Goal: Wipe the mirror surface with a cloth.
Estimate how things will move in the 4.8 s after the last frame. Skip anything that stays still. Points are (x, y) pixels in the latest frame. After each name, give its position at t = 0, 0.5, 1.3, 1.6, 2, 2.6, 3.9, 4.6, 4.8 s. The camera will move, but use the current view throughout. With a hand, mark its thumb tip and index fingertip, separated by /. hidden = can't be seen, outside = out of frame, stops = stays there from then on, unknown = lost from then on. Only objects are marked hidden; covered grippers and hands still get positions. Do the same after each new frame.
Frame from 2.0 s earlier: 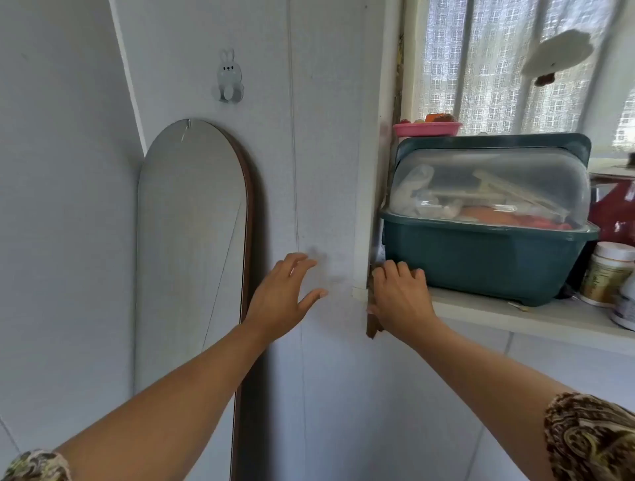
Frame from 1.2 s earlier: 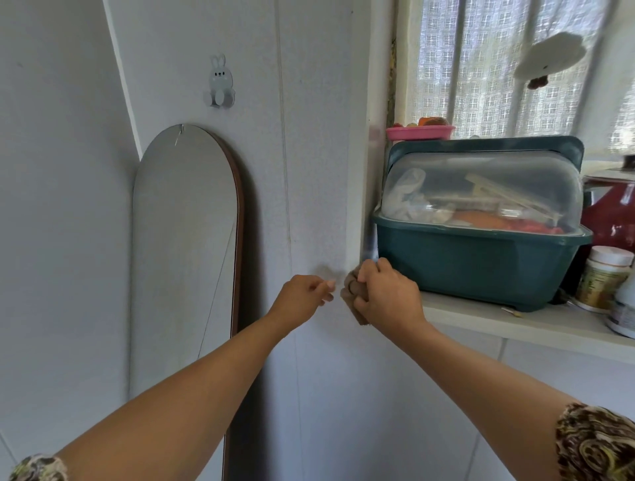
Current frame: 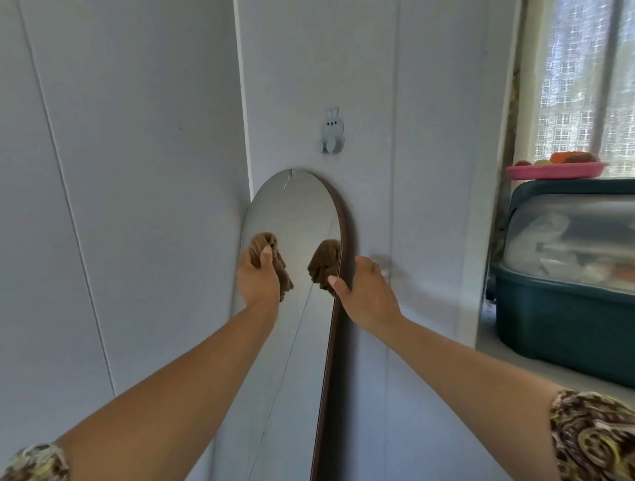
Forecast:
brown cloth: (270, 262) (247, 206) (324, 237) (307, 230) (253, 232) (286, 248) (250, 268) (304, 321) (314, 339)
arched mirror with wooden back: (283, 367) (278, 330) (274, 326) (275, 324) (274, 319) (271, 327) (275, 327) (278, 354) (280, 360)
left hand: (263, 247)/(268, 250) (244, 205)/(245, 204) (324, 253)/(330, 227) (307, 241)/(309, 216) (254, 237)/(243, 221) (292, 254)/(283, 230) (250, 272)/(239, 258) (308, 323)/(300, 295) (317, 344)/(309, 315)
right hand: (331, 274)/(358, 254) (340, 243)/(347, 246) (340, 247)/(339, 243) (335, 261)/(342, 252) (334, 261)/(342, 250) (334, 261)/(341, 251) (329, 292)/(333, 288) (330, 319)/(335, 308) (332, 326)/(335, 313)

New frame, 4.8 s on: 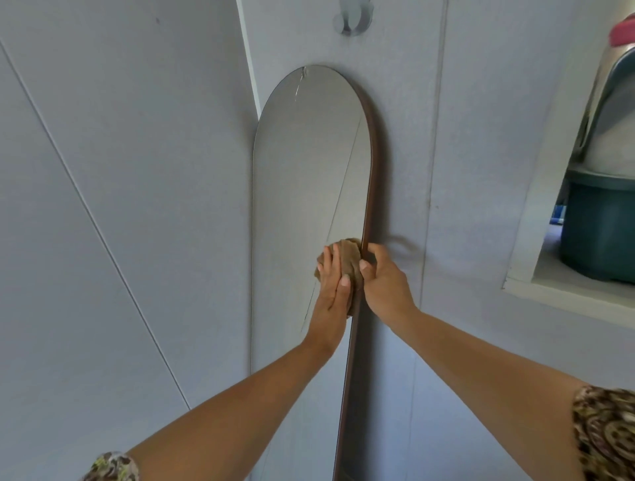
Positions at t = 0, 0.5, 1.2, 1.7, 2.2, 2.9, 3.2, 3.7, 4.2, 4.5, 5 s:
brown cloth: (342, 270) (292, 249) (281, 269) (335, 322) (288, 302) (273, 307) (300, 341) (319, 379) (266, 340) (268, 349) (308, 408)
arched mirror with wooden back: (306, 293) (301, 273) (300, 269) (302, 283) (303, 277) (301, 282) (300, 293) (301, 308) (303, 319) (301, 328) (300, 346)
left hand: (345, 275)/(335, 245) (294, 245)/(281, 231) (280, 260)/(270, 253) (337, 331)/(328, 301) (292, 295)/(279, 277) (272, 307)/(265, 293) (301, 341)/(287, 319) (324, 379)/(318, 353) (264, 337)/(257, 320) (266, 346)/(256, 328) (313, 414)/(305, 387)
right hand: (362, 256)/(364, 242) (355, 265)/(363, 257) (355, 269)/(359, 264) (358, 322)/(351, 315) (347, 335)/(351, 337) (344, 335)/(349, 341) (345, 342)/(348, 349) (341, 376)/(338, 383) (338, 384)/(341, 386) (338, 383)/(340, 386) (338, 411)/(334, 414)

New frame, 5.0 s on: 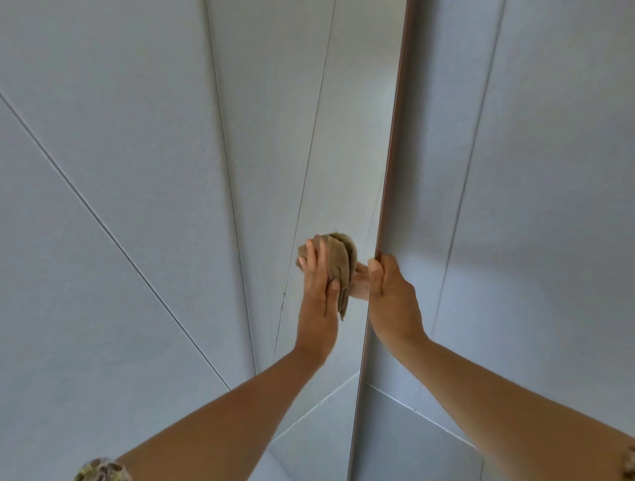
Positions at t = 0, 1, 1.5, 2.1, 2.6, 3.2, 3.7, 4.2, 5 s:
brown cloth: (327, 266) (260, 276) (307, 324) (274, 309) (281, 335) (320, 385) (270, 351) (291, 374) (299, 410)
arched mirror with wooden back: (308, 178) (311, 260) (313, 313) (311, 320) (310, 335) (312, 359) (315, 372) (314, 377) (315, 397)
left hand: (334, 274)/(320, 238) (256, 274)/(246, 253) (308, 326)/(294, 300) (275, 309)/(264, 286) (283, 337)/(267, 313) (320, 385)/(314, 364) (267, 350)/(258, 336) (290, 378)/(274, 356) (299, 415)/(287, 390)
right hand: (373, 257)/(365, 266) (360, 296)/(364, 288) (354, 342)/(359, 342) (351, 363)/(358, 350) (350, 357)/(358, 350) (349, 393)/(352, 391) (347, 393)/(353, 386) (348, 399)/(352, 392) (351, 427)/(351, 406)

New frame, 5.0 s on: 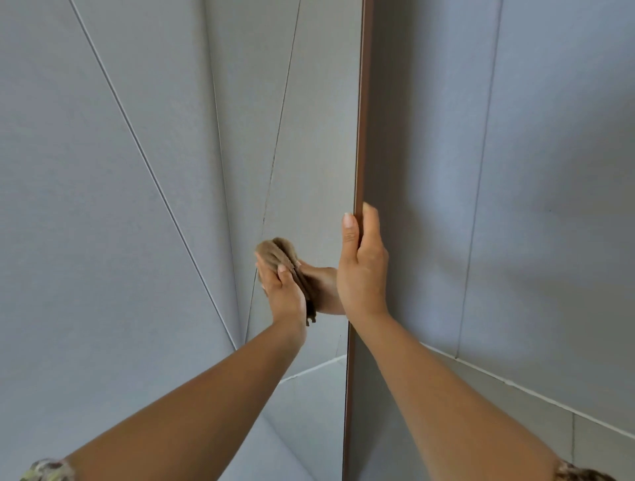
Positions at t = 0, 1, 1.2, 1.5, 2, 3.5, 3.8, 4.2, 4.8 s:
brown cloth: (281, 270) (315, 260) (317, 323) (282, 230) (273, 279) (265, 340) (264, 305) (273, 329) (300, 332)
arched mirror with wooden back: (290, 154) (293, 179) (293, 178) (295, 183) (298, 195) (305, 243) (301, 247) (299, 255) (299, 253)
left hand: (278, 262)/(267, 250) (319, 272)/(313, 234) (326, 332)/(316, 296) (287, 234)/(270, 209) (278, 282)/(259, 264) (261, 331)/(269, 331) (263, 303)/(254, 296) (268, 321)/(273, 320) (302, 340)/(291, 320)
right hand: (351, 215)/(353, 203) (351, 253)/(336, 264) (354, 255)/(340, 260) (354, 256)/(345, 262) (349, 255)/(345, 258) (343, 286)/(344, 286) (329, 324)/(334, 333) (332, 329)/(342, 340) (342, 326)/(336, 343)

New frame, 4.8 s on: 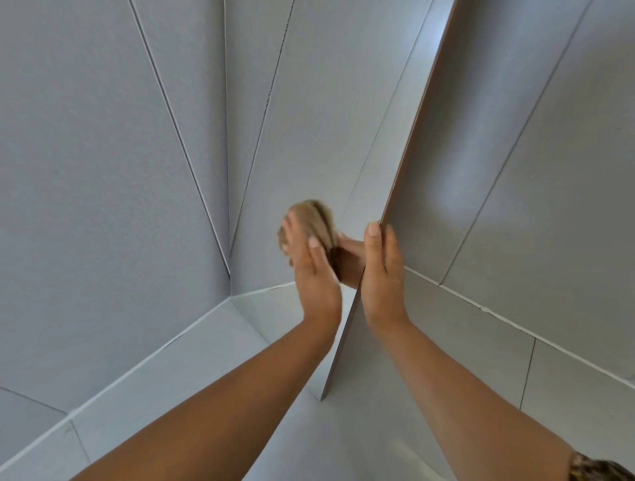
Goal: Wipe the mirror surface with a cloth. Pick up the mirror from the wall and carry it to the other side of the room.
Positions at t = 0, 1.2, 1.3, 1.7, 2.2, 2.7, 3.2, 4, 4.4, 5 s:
brown cloth: (308, 231) (273, 317) (286, 328) (314, 269) outside hidden hidden hidden hidden hidden
arched mirror with wooden back: (317, 139) (318, 164) (317, 159) (322, 108) outside outside stops
left hand: (311, 239)/(297, 218) (270, 311)/(286, 312) (284, 320)/(300, 319) (308, 268)/(324, 270) (385, 16)/(378, 54) unknown
right hand: (370, 223)/(356, 242) (369, 236)/(355, 240) (369, 234)/(356, 247) (367, 227)/(352, 238) outside/(466, 27) unknown

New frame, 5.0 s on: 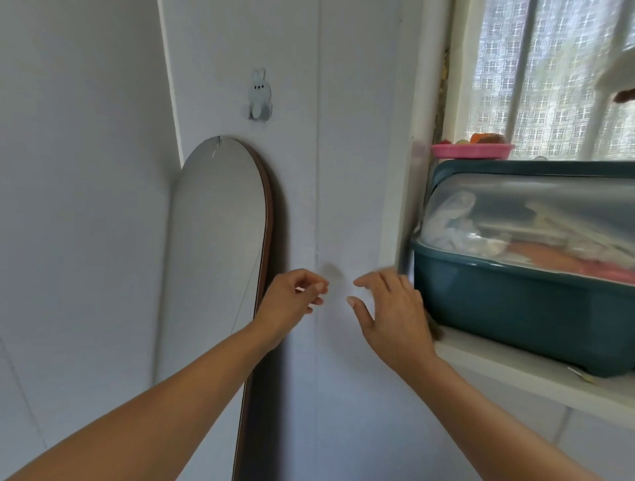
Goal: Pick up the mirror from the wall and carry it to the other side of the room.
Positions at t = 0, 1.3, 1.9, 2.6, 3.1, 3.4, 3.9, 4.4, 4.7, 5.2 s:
arched mirror with wooden back: (210, 332) (213, 326) (188, 330) (103, 340) (14, 369) outside outside outside outside outside
left hand: (320, 280)/(326, 282) (269, 271)/(238, 265) (231, 274)/(203, 271) (63, 289)/(35, 287) outside outside outside outside outside outside
right hand: (352, 295)/(356, 282) (245, 211)/(245, 214) (198, 231)/(210, 200) (38, 226)/(83, 185) (4, 299)/(61, 254) outside/(71, 272) outside outside outside outside

